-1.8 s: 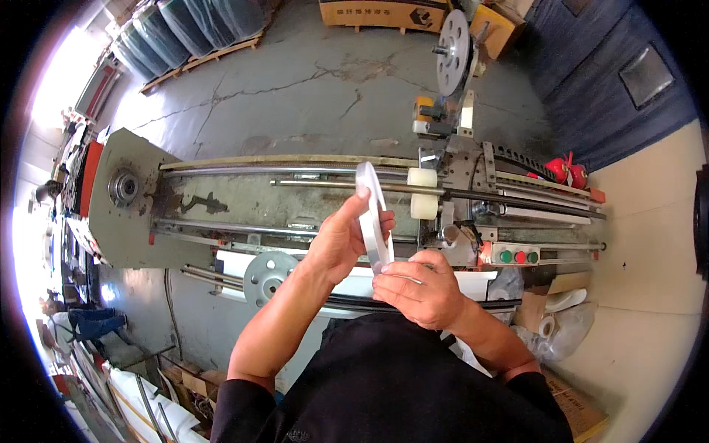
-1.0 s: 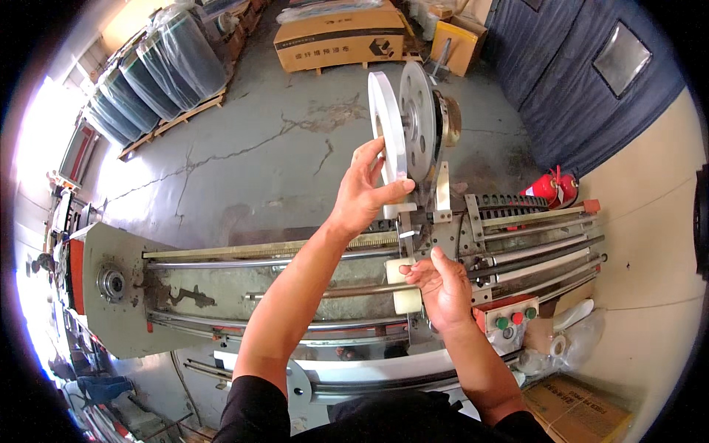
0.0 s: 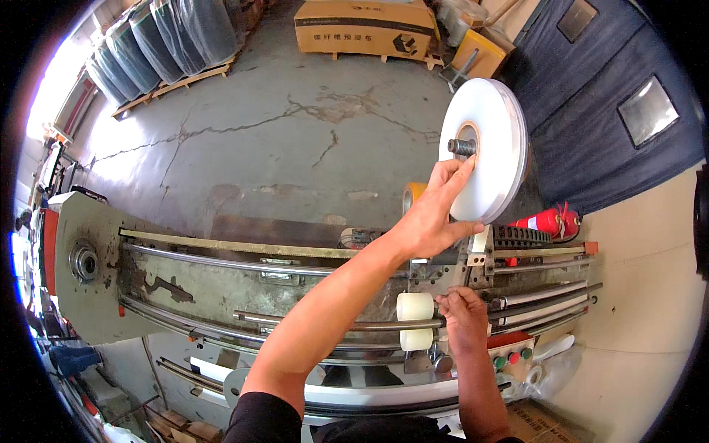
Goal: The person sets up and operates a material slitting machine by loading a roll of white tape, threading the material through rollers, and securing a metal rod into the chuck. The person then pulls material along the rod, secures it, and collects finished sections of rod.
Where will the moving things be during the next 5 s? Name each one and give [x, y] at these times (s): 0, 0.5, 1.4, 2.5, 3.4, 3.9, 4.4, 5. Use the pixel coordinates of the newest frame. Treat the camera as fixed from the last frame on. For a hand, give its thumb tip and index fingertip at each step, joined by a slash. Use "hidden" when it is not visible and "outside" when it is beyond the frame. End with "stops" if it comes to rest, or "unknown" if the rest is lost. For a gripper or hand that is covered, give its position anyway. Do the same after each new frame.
roll of white tape: [482, 150] [479, 148] [480, 141] [473, 153] [477, 152] [482, 153] [490, 155] [502, 164]
perforated gray metal disc: [236, 388] [236, 388] [259, 403] [292, 239] [477, 146] [476, 149] stops
left hand: [478, 230]/[474, 155] [476, 198]/[461, 162] [262, 367]/[243, 353] [278, 241]/[281, 225] [448, 161]/[446, 128] [455, 146]/[446, 139] [450, 109]/[442, 147] [452, 123]/[447, 142]
right hand: [451, 295]/[447, 289] [442, 283]/[439, 276] [497, 332]/[491, 317] [517, 104]/[493, 75] [513, 104]/[495, 78] [516, 105]/[496, 77] [517, 112]/[499, 80] [528, 127]/[520, 86]

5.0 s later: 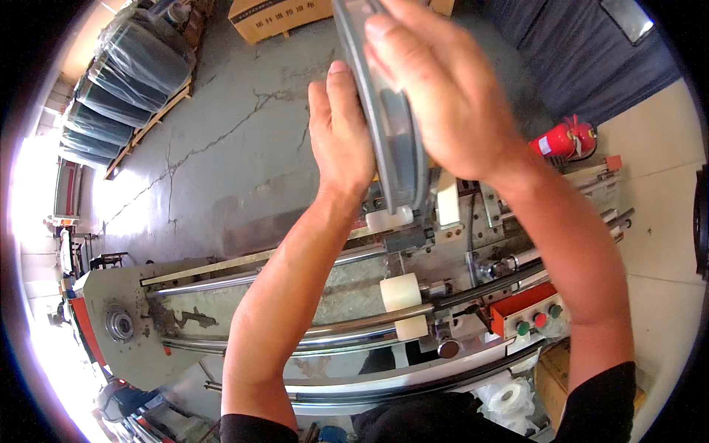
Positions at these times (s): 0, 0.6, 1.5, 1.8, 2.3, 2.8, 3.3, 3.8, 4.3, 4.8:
roll of white tape: [390, 111] [387, 112] [387, 112] [387, 112] [387, 112] [402, 100] [387, 117] [389, 109] stops
left hand: [337, 72]/[359, 94] [370, 189]/[371, 191] [401, 275]/[402, 271] [360, 211]/[357, 208] [369, 185]/[370, 175] [366, 140]/[364, 137] [382, 201]/[387, 198] [366, 207]/[367, 211] [431, 313]/[427, 308] [373, 229]/[368, 227]
right hand: [388, 30]/outside [538, 106]/[496, 86] [408, 248]/[403, 238] [401, 235]/[399, 228] [428, 219]/[429, 194] [448, 89]/[425, 37] [439, 77]/[427, 34] [449, 99]/[451, 55] [420, 241]/[410, 250] [410, 244]/[404, 240]

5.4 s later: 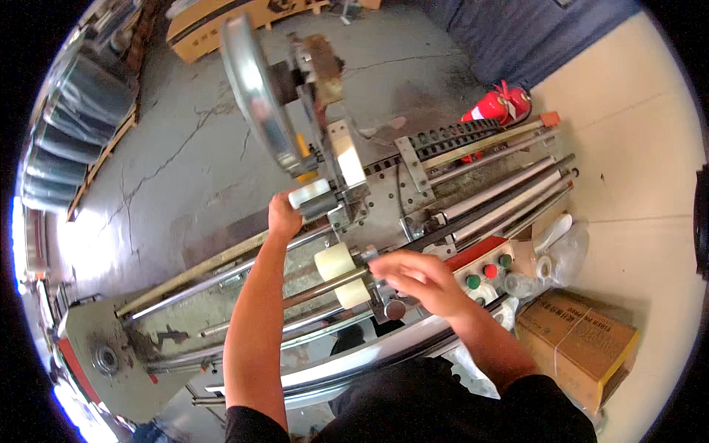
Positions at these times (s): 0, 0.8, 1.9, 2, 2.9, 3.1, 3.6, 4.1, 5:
long black-wrapped metal rod: [397, 254] [397, 254] [375, 249] [385, 244] [357, 253] [316, 265] [271, 266] [229, 307] [229, 307]
left hand: [297, 204]/[303, 193] [305, 206]/[292, 206] [322, 223]/[322, 223] [322, 225]/[320, 225] [258, 257]/[254, 257] [215, 276]/[212, 273] [166, 285]/[167, 284] [164, 282]/[169, 283] [170, 284]/[176, 284]
right hand: [388, 281]/[372, 264] [591, 369]/[584, 364] [561, 159]/[552, 159] [560, 160]/[550, 160] [548, 165]/[542, 172] [528, 174]/[523, 183] [502, 205]/[499, 197] [300, 395]/[292, 377] [311, 393]/[312, 381]

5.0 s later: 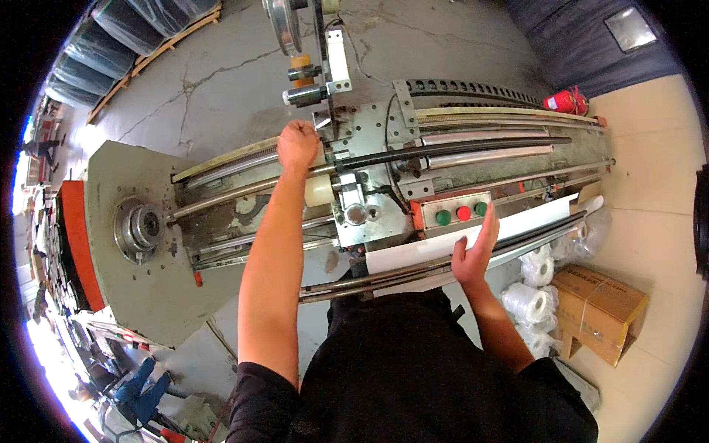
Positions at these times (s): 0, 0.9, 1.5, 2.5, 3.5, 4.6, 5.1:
left hand: [307, 126]/[310, 130] [314, 121]/[314, 128] [326, 116]/[317, 82] [330, 108]/[328, 80] [340, 106]/[340, 78] [349, 105]/[351, 76] [352, 101]/[353, 77]
right hand: [460, 236]/[484, 205] [311, 111]/[310, 119] [318, 113]/[319, 114] [351, 152]/[351, 162] [370, 169]/[371, 182] [392, 203]/[393, 212] [401, 223]/[400, 230]

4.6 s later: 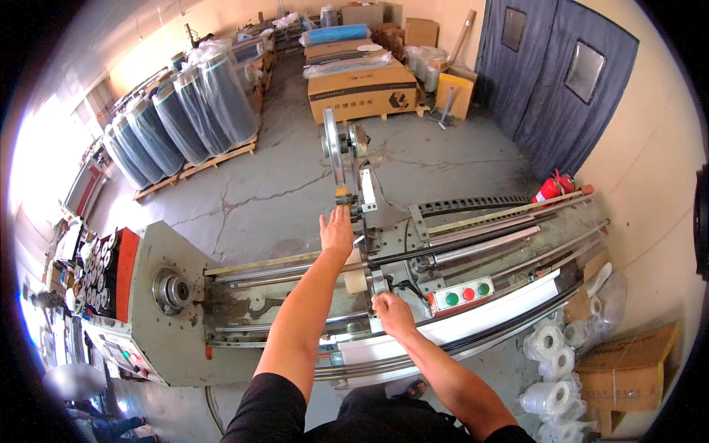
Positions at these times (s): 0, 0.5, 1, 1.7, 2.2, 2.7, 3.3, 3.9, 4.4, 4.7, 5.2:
left hand: [344, 227]/[345, 205] [347, 225]/[348, 206] [348, 225]/[350, 208] [346, 247]/[339, 240] [366, 265]/[369, 268] [373, 304]/[377, 309] [356, 319]/[365, 325] [374, 279]/[381, 281] [397, 329]/[405, 333] [367, 307]/[382, 313] [382, 265]/[390, 267]
right hand: [372, 298]/[376, 307] [379, 312]/[382, 321] [387, 330]/[390, 338] [386, 374]/[389, 379] [401, 407]/[403, 410] [415, 302]/[405, 304] [371, 273]/[366, 279] [407, 311]/[401, 305] [380, 252]/[375, 257] [388, 281]/[384, 287] [413, 325]/[408, 323]

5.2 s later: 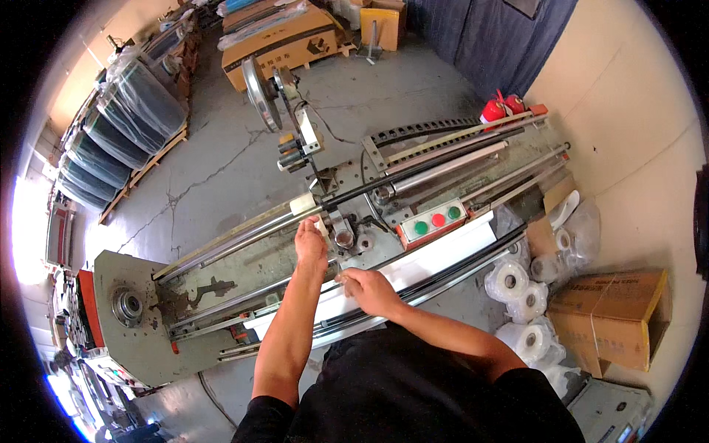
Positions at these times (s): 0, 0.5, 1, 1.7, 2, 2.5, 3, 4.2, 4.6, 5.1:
small metal snips: hidden hidden [387, 231] [388, 241] [360, 268] [344, 273] [393, 248] hidden hidden hidden
strip of clear tape: hidden [353, 341] [353, 323] [350, 328] [352, 333] [354, 332] [354, 334] [626, 320] [660, 319] hidden
left hand: [308, 217]/[316, 218] [312, 260]/[323, 263] [325, 263]/[336, 264] [334, 281]/[347, 288] [340, 282]/[352, 289] [339, 282]/[351, 288] [345, 293]/[354, 296] [488, 329]/[486, 330] [480, 331]/[481, 322] [486, 334]/[481, 328]
right hand: [345, 281]/[340, 278] [448, 226]/[460, 195] [387, 247]/[388, 233] [388, 253]/[395, 253] [362, 277]/[366, 258] [339, 260]/[340, 277] [391, 254]/[388, 255] [637, 321]/[632, 320] [660, 322]/[657, 322] [654, 318]/[657, 318]

